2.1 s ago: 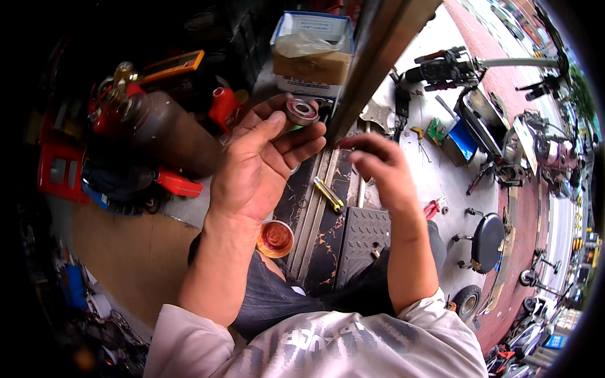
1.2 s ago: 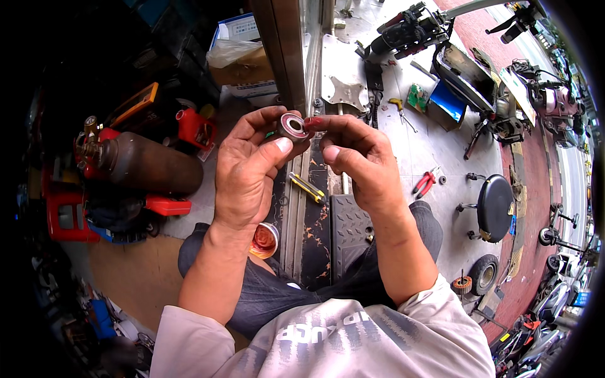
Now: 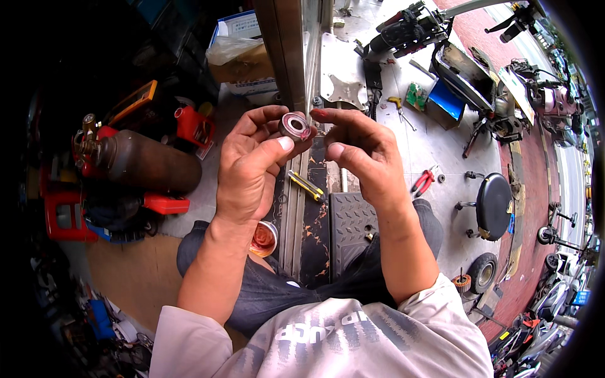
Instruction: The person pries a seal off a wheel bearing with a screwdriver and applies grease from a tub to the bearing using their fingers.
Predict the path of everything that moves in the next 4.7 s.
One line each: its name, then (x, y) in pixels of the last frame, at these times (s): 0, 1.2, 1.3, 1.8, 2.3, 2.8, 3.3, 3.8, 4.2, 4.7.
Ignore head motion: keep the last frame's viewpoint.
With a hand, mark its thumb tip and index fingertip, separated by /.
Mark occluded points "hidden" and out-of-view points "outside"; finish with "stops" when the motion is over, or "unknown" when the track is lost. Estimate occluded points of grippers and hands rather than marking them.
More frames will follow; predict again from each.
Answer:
small metal wheel bearing: (295, 126) (294, 119) (290, 117) (286, 115) (288, 114) (299, 120) (290, 116) (302, 124) (302, 136) (308, 148)
left hand: (285, 136)/(285, 110) (284, 130)/(283, 106) (278, 128)/(279, 105) (271, 122)/(271, 107) (274, 125)/(281, 105) (290, 132)/(287, 108) (298, 135)/(278, 103) (297, 137)/(300, 106) (279, 121)/(307, 127) (292, 127)/(315, 146)
right hand: (331, 150)/(318, 118) (348, 154)/(320, 97) (337, 159)/(314, 98) (304, 176)/(304, 104) (326, 158)/(315, 110) (330, 159)/(310, 116) (329, 167)/(305, 119) (348, 164)/(313, 125) (378, 146)/(346, 112) (355, 156)/(319, 124)

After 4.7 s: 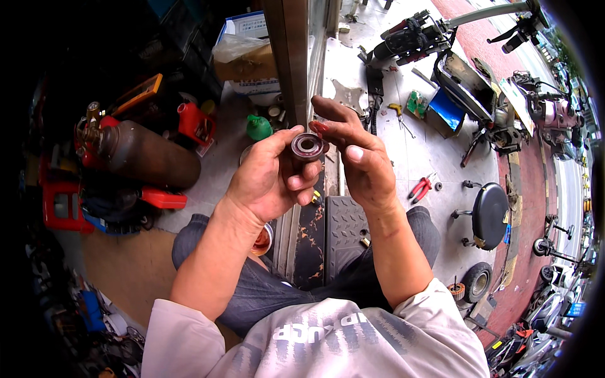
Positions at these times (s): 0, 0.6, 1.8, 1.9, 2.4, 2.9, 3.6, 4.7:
small metal wheel bearing: (307, 146) (303, 144) (314, 150) (313, 150) (312, 144) (310, 141) (316, 131) (316, 129)
left hand: (293, 126)/(314, 145) (286, 122)/(306, 142) (298, 123)/(320, 146) (295, 122)/(321, 145) (291, 120)/(316, 140) (287, 117)/(314, 136) (289, 119)/(311, 113) (293, 126)/(312, 114)
right hand: (352, 155)/(319, 124) (332, 175)/(319, 138) (351, 173)/(324, 141) (350, 173)/(324, 140) (353, 171)/(325, 137) (353, 174)/(326, 139) (386, 150)/(338, 100) (374, 153)/(333, 113)

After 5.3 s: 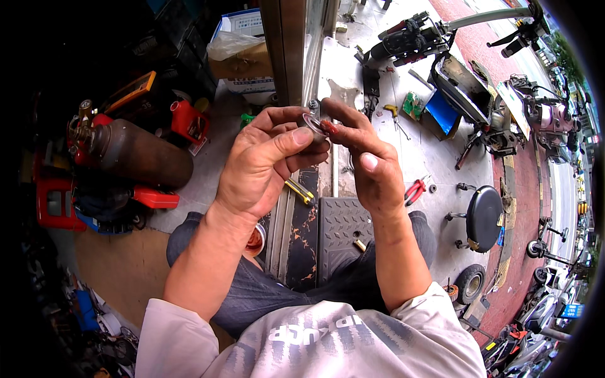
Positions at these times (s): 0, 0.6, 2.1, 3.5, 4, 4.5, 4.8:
small metal wheel bearing: (314, 127) (305, 118) (311, 117) (311, 137) (301, 139) (300, 136) (309, 150)
left hand: (298, 132)/(306, 112) (305, 127)/(295, 104) (295, 129)/(298, 97) (289, 120)/(316, 130) (282, 118)/(302, 139) (283, 117)/(304, 137) (296, 123)/(315, 152)
right hand: (367, 166)/(328, 125) (355, 173)/(335, 98) (356, 172)/(326, 116) (393, 150)/(342, 109) (360, 158)/(316, 121) (333, 175)/(322, 135) (353, 165)/(321, 133)

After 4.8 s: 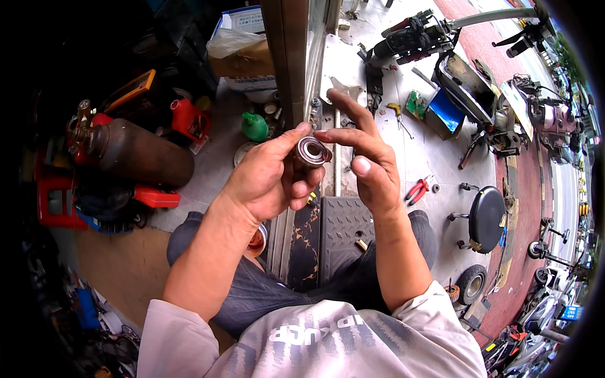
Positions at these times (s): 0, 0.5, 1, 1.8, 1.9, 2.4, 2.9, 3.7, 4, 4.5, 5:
small metal wheel bearing: (312, 151) (313, 145) (312, 139) (312, 125) (313, 123) (306, 122) (313, 125) (302, 119) (295, 116) (210, 96) (193, 197)
left hand: (299, 123)/(318, 153) (296, 120)/(318, 145) (286, 115)/(315, 133) (279, 115)/(303, 113) (283, 117)/(303, 111) (283, 122)/(296, 111) (290, 127)/(304, 111) (295, 128)/(288, 105) (294, 127)/(284, 104) (193, 107)/(201, 92) (192, 201)/(189, 187)
right hand: (357, 169)/(324, 134) (351, 176)/(324, 138) (355, 171)/(325, 133) (369, 160)/(321, 110) (366, 160)/(323, 109) (331, 176)/(326, 124) (368, 155)/(323, 116) (343, 171)/(335, 102) (326, 185)/(327, 120) (295, 182)/(289, 144) (274, 250)/(265, 237)

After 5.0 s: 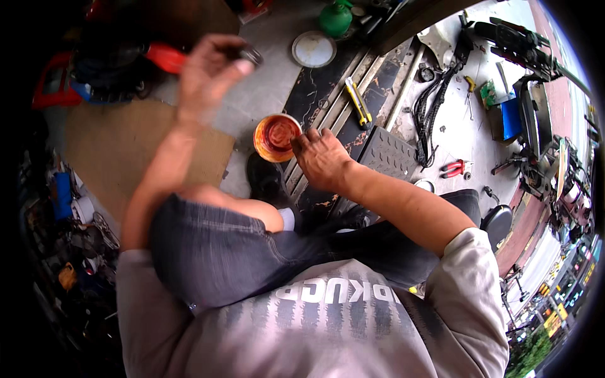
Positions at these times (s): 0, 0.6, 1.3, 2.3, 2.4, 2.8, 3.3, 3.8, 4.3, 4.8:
small metal wheel bearing: (249, 57) (299, 111) (289, 110) (288, 109) (288, 109) (288, 108) (286, 106) (281, 94) (372, 14) (444, 67)
black rubber bearing seal ring: (324, 106) (324, 106) (324, 106) (324, 106) (324, 106) (324, 106) (328, 99) (333, 92) (441, 66) (506, 75)
left hand: (245, 61)/(245, 43) (296, 110)/(303, 103) (289, 110)/(292, 101) (285, 108)/(290, 99) (286, 108)/(289, 99) (284, 108)/(289, 99) (280, 107)/(286, 98) (267, 95)/(280, 82) outside (426, 53)/(448, 43)
right hand: (308, 162)/(301, 142) (306, 174)/(302, 156) (283, 170)/(286, 157) (293, 179)/(282, 149) (300, 184)/(288, 157) (323, 110)/(330, 98) (325, 106)/(328, 94) (326, 96)/(339, 83) (420, 80)/(451, 47) (494, 87)/(497, 50)

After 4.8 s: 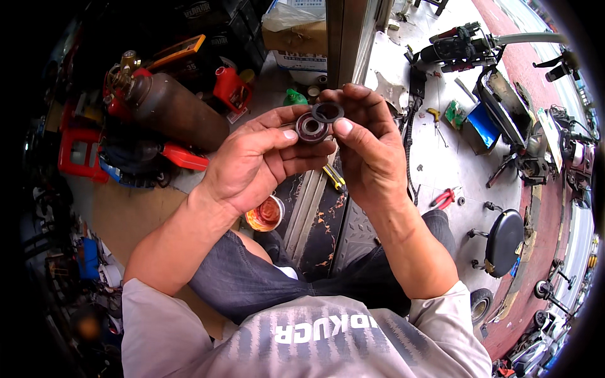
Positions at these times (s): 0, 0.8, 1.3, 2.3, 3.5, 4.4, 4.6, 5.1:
small metal wheel bearing: (312, 129) (318, 122) (321, 128) (322, 137) (327, 132) (328, 124) (329, 127) (342, 114)
black rubber bearing seal ring: (328, 112) (318, 121) (320, 127) (322, 136) (328, 132) (328, 124) (329, 127) (346, 113)
left hand: (289, 129)/(314, 109) (297, 116)/(319, 104) (310, 120)/(319, 108) (313, 128)/(320, 123) (320, 121)/(319, 127) (313, 115)/(319, 120) (314, 117)/(324, 121) (312, 113)/(336, 117)
right hand: (339, 121)/(349, 88) (323, 136)/(338, 98) (338, 125)/(347, 101) (335, 130)/(342, 110) (338, 138)/(342, 115) (330, 143)/(346, 89) (329, 144)/(343, 86) (339, 127)/(370, 83)

